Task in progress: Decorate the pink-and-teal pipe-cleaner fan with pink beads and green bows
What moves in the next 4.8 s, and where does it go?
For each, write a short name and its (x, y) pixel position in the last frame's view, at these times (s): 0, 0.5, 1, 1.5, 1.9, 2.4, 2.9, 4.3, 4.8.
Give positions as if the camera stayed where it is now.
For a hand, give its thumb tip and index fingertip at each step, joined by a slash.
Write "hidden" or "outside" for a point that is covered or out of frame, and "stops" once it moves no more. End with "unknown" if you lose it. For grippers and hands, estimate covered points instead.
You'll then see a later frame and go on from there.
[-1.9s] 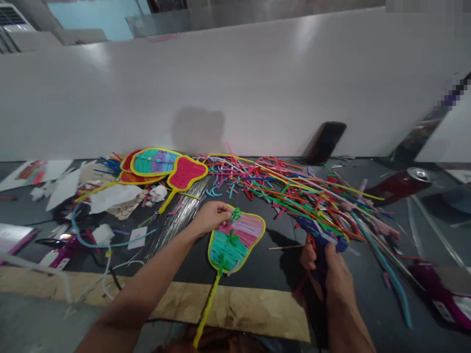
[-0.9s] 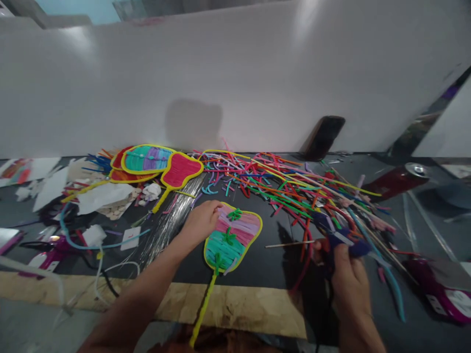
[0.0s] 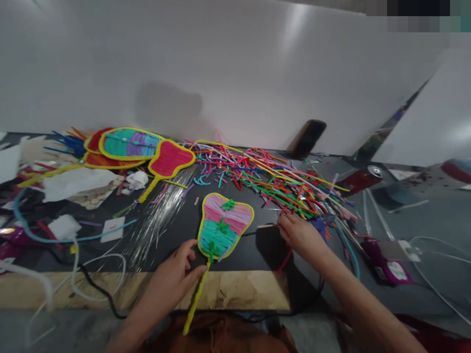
thin wooden stick: (271, 225) (251, 189) (244, 187) (244, 187) (244, 187) (243, 187) (239, 195) (250, 191) (253, 190)
left hand: (200, 263)/(197, 245) (207, 268)/(198, 231) (207, 276)/(204, 238) (206, 276)/(205, 238) (204, 274)/(203, 256) (202, 273)/(205, 263) (197, 251)/(200, 237) (220, 207)/(207, 180) (219, 207)/(210, 183)
right hand: (283, 224)/(280, 227) (247, 193)/(246, 196) (240, 193)/(239, 196) (239, 194)/(236, 197) (238, 194)/(235, 197) (238, 193)/(238, 194) (230, 201)/(224, 204) (242, 195)/(239, 198) (249, 192)/(245, 195)

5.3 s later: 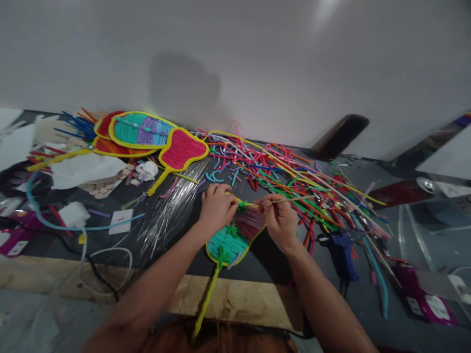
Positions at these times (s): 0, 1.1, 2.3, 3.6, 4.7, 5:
thin wooden stick: (280, 201) (281, 200) (280, 204) (296, 207) stops
left hand: (235, 205)/(238, 206) (237, 204)/(239, 206) (237, 200)/(237, 205) (211, 296)/(203, 290) (207, 302)/(209, 293) outside/(213, 331)
right hand: (266, 201)/(262, 203) (267, 200)/(264, 202) (263, 203)/(257, 207) (260, 215)/(249, 209) (286, 244)/(290, 246) (261, 249)/(255, 242)

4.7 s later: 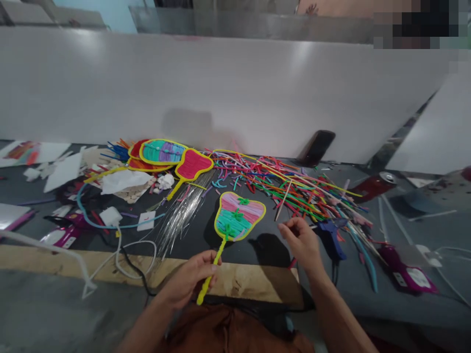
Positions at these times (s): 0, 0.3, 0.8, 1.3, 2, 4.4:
pink-and-teal pipe-cleaner fan: (236, 219) (237, 229) (232, 195) (188, 157) (165, 151) hidden
green pipe-cleaner bow: (243, 202) (242, 206) (238, 169) (190, 132) (156, 132) hidden
left hand: (220, 269)/(221, 267) (227, 303)/(226, 291) (230, 236)/(229, 228) (195, 191)/(191, 188) (189, 173)/(186, 175) unknown
right hand: (279, 224)/(283, 227) (259, 229)/(255, 227) (256, 207)/(249, 197) (252, 205)/(248, 200) (235, 171)/(235, 163) (252, 176)/(249, 172)

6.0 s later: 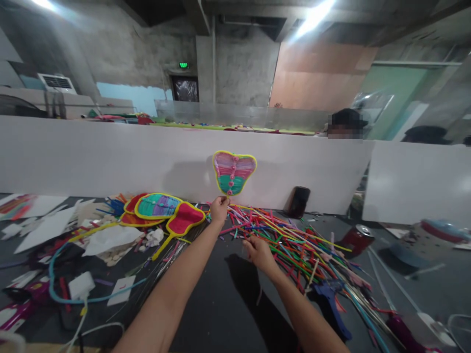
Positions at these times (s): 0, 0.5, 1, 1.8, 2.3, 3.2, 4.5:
pink-and-teal pipe-cleaner fan: (233, 175) hidden hidden (230, 197) (219, 188) (240, 223) (241, 270)
right hand: (243, 241)/(247, 249) (244, 241)/(245, 250) (239, 245)/(239, 245) (247, 248)/(243, 244) (239, 252)/(228, 243) (247, 245)/(245, 243) (260, 239)/(258, 238)

